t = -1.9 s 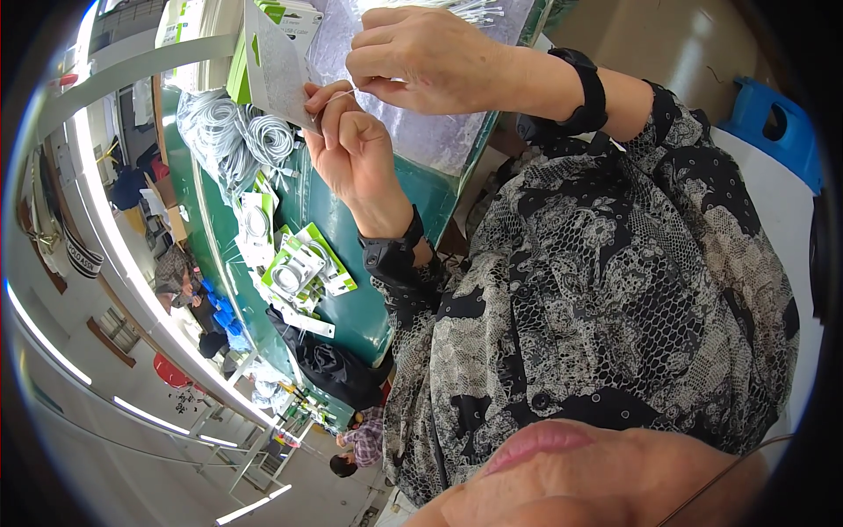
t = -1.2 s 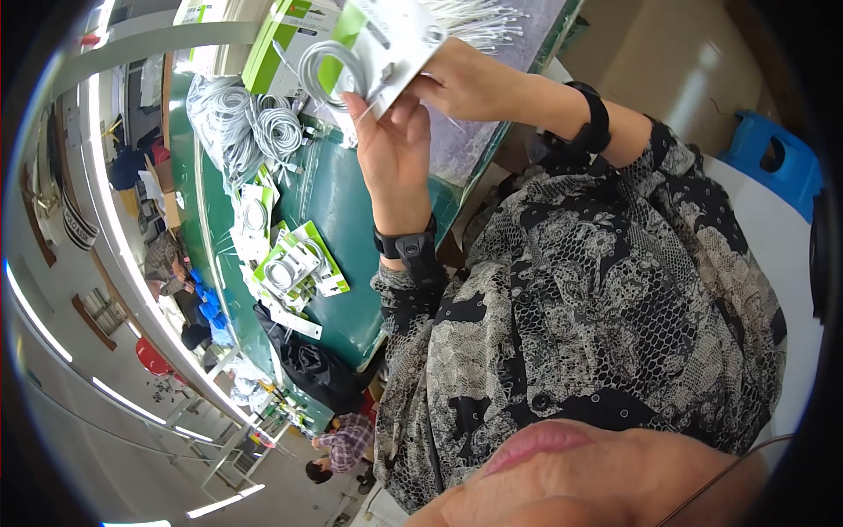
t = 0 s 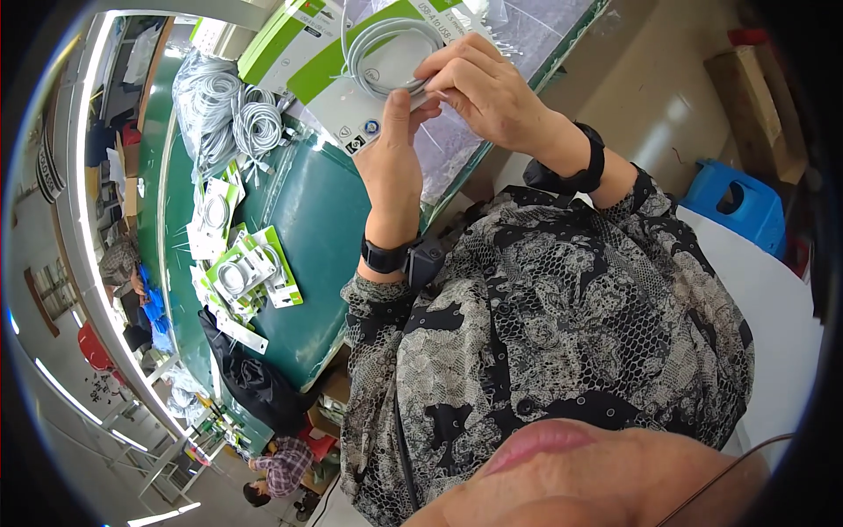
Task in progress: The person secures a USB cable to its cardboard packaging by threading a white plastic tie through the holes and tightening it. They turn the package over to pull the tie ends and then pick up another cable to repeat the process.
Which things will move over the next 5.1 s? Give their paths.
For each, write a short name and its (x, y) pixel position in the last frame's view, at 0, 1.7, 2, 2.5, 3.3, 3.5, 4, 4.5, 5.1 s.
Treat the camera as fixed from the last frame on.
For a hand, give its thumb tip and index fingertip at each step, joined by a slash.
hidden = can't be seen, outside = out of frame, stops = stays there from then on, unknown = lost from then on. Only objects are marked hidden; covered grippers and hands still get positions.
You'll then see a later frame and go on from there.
green and white packaging card: (382, 72) (353, 57) (436, 75) (475, 114) (487, 112) (458, 98) (388, 67) (385, 70) (379, 77)
coiled grey USB cable: (394, 58) (374, 51) (478, 100) (528, 189) (543, 195) (498, 138) (402, 74) stops
white plastic tie: (424, 92) (405, 76) hidden hidden hidden hidden (433, 67) (426, 86) (410, 89)
left hand: (398, 94)/(396, 80) (392, 78)/(369, 70) (423, 104)/(390, 91) (435, 130)/(418, 108) (443, 129)/(429, 102) (437, 120)/(407, 95) (409, 104)/(387, 85) (399, 103)/(371, 82) (403, 103)/(377, 82)
right hand: (436, 92)/(442, 90) (417, 98)/(413, 78) (443, 82)/(425, 82) (451, 144)/(404, 128) (458, 143)/(430, 126) (446, 147)/(435, 129) (437, 88)/(437, 74) (437, 89)/(436, 79) (432, 92)/(425, 80)

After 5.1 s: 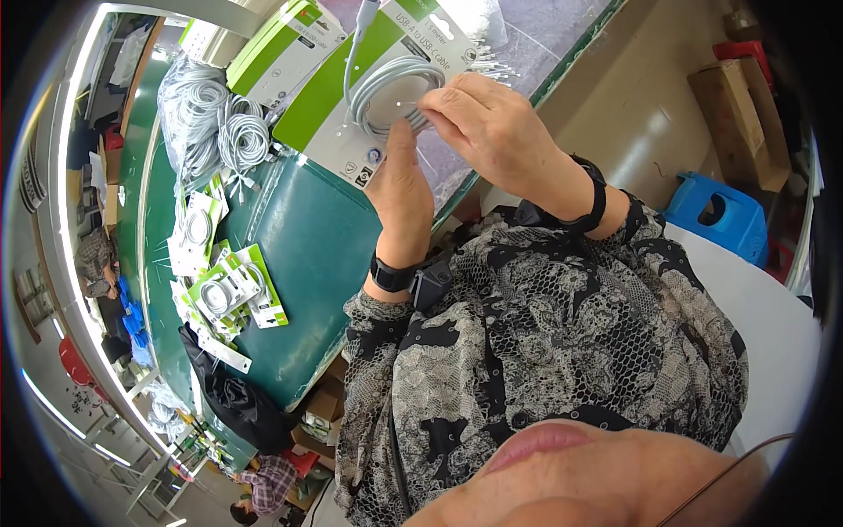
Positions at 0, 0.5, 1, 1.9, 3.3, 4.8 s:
green and white packaging card: (378, 95) (372, 99) (435, 123) (399, 95) (389, 98) (391, 101)
coiled grey USB cable: (396, 96) (405, 97) (469, 107) (393, 115) (390, 105) (382, 108)
white plastic tie: (414, 111) hidden hidden (408, 142) (414, 129) (402, 133)
left hand: (402, 124)/(376, 100) (407, 124)/(380, 106) (428, 136)/(406, 127) (395, 148)/(399, 120) (398, 142)/(387, 115) (400, 143)/(384, 118)
right hand: (435, 114)/(430, 102) (439, 118)/(424, 100) (445, 127)/(439, 105) (419, 120)/(405, 110) (452, 125)/(433, 114) (475, 146)/(470, 134)

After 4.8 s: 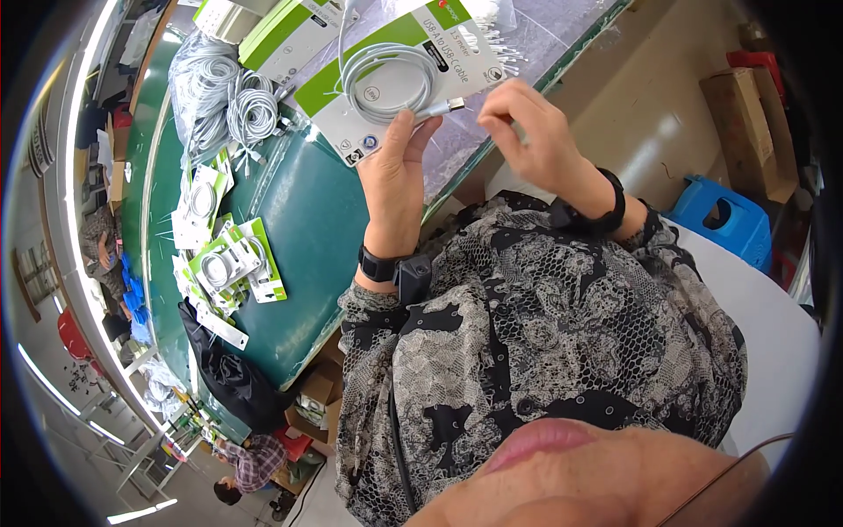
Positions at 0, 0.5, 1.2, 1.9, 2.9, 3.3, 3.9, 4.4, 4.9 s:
green and white packaging card: (398, 76) (411, 87) (408, 84) (428, 120) (431, 119) (413, 110) (420, 116) (415, 116) (413, 121)
coiled grey USB cable: (389, 83) (401, 88) (400, 82) (427, 135) (430, 120) (429, 107) (439, 108) (443, 101) (439, 111)
left hand: (405, 117)/(390, 93) (406, 124)/(394, 103) (386, 125)/(404, 104) (395, 156)/(402, 129) (410, 139)/(418, 123) (420, 145)/(419, 119) (425, 145)/(429, 124) (431, 142)/(428, 115) (427, 148)/(419, 120)
right hand: (479, 122)/(474, 110) (441, 115)/(427, 106) (447, 101)/(433, 104) (454, 108)/(447, 108) (475, 118)/(465, 102) (451, 141)/(436, 117) (450, 141)/(454, 131) (470, 124)/(460, 120) (461, 132)/(436, 102)

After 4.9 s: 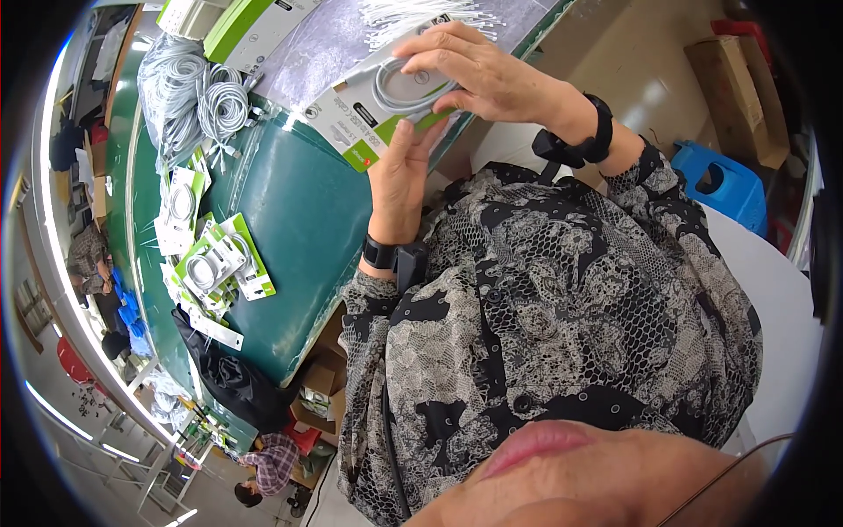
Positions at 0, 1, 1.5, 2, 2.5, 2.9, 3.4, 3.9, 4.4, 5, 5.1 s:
green and white packaging card: (389, 95) (407, 99) (396, 91) (395, 90) (382, 91) (384, 95) (395, 94) (375, 92) (379, 89) (303, 167) (316, 158)
coiled grey USB cable: (415, 82) (426, 83) (412, 76) (409, 80) (407, 73) (412, 74) (412, 82) (405, 80) (405, 78) (297, 162) (311, 156)
left hand: (405, 122)/(394, 94) (395, 119)/(393, 96) (398, 114)/(398, 99) (386, 114)/(387, 98) (385, 113)/(383, 100) (385, 114)/(383, 102) (389, 116)/(386, 98) (371, 122)/(357, 99) (381, 115)/(366, 97) (294, 196)/(292, 178) (303, 193)/(301, 175)
right hand: (439, 101)/(410, 71) (459, 98)/(452, 91) (437, 103)/(432, 96) (431, 116)/(420, 97) (404, 110)/(386, 78) (423, 105)/(404, 93) (432, 119)/(401, 104) (459, 105)/(437, 80) (443, 101)/(438, 92) (436, 47)/(433, 42) (415, 67)/(404, 62)

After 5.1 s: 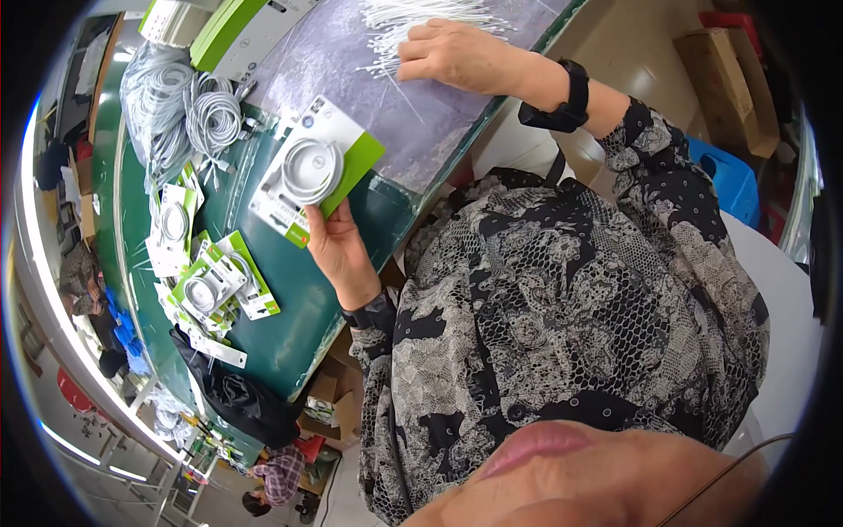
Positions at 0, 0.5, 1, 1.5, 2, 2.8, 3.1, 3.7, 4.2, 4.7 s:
green and white packaging card: (316, 171) (298, 153) (231, 182) (232, 183) (228, 190) (335, 113) (323, 120) (347, 126) (353, 119) (346, 117)
coiled grey USB cable: (311, 170) (287, 170) hidden hidden hidden (327, 113) (339, 110) (368, 105) (378, 94) (354, 99)
white plastic tie: hidden hidden (298, 187) (293, 181) (287, 187) (343, 179) (380, 161) (436, 167) (432, 163) (445, 164)
left hand: (304, 210)/(300, 190) (299, 199)/(307, 180) (271, 201)/(269, 203) (273, 199)/(271, 201) (270, 205)/(268, 207) (315, 169)/(337, 133) (332, 168)/(321, 138) (378, 160)/(348, 134) (392, 161)/(372, 132) (351, 153)/(353, 127)
right hand: (421, 73)/(410, 68) (380, 86)/(369, 86) (343, 145)/(336, 140) (333, 141)/(331, 139) (327, 145)/(324, 144) (377, 131)/(355, 124) (408, 77)/(393, 52) (386, 88)/(399, 1) (397, 74)/(411, 5) (427, 137)/(410, 144)

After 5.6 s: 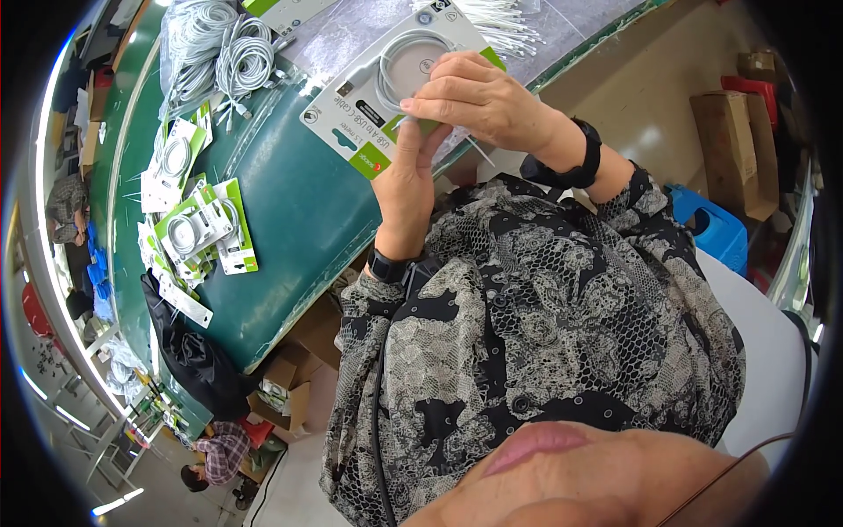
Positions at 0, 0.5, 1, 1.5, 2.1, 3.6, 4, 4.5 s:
green and white packaging card: (395, 90) (388, 92) (387, 90) (379, 80) (472, 130) (401, 107) (455, 120) (432, 67)
coiled grey USB cable: (414, 71) (417, 75) (410, 78) (401, 76) hidden (442, 65) (436, 67) (430, 69)
white plastic tie: (479, 150) (469, 149) (460, 149) (450, 121) hidden (372, 28) (406, 80) (435, 129)
left hand: (405, 124)/(398, 100) (410, 124)/(393, 106) (397, 122)/(384, 103) (383, 115)/(380, 90) (450, 142)/(431, 108) (410, 124)/(385, 96) (439, 134)/(419, 107) (412, 113)/(419, 89)
right hand: (440, 113)/(410, 103) (421, 110)/(417, 95) (437, 97)/(437, 96) (457, 117)/(446, 109) (458, 136)/(446, 126) (466, 109)/(452, 90) (459, 94)/(456, 73) (450, 85)/(442, 55)

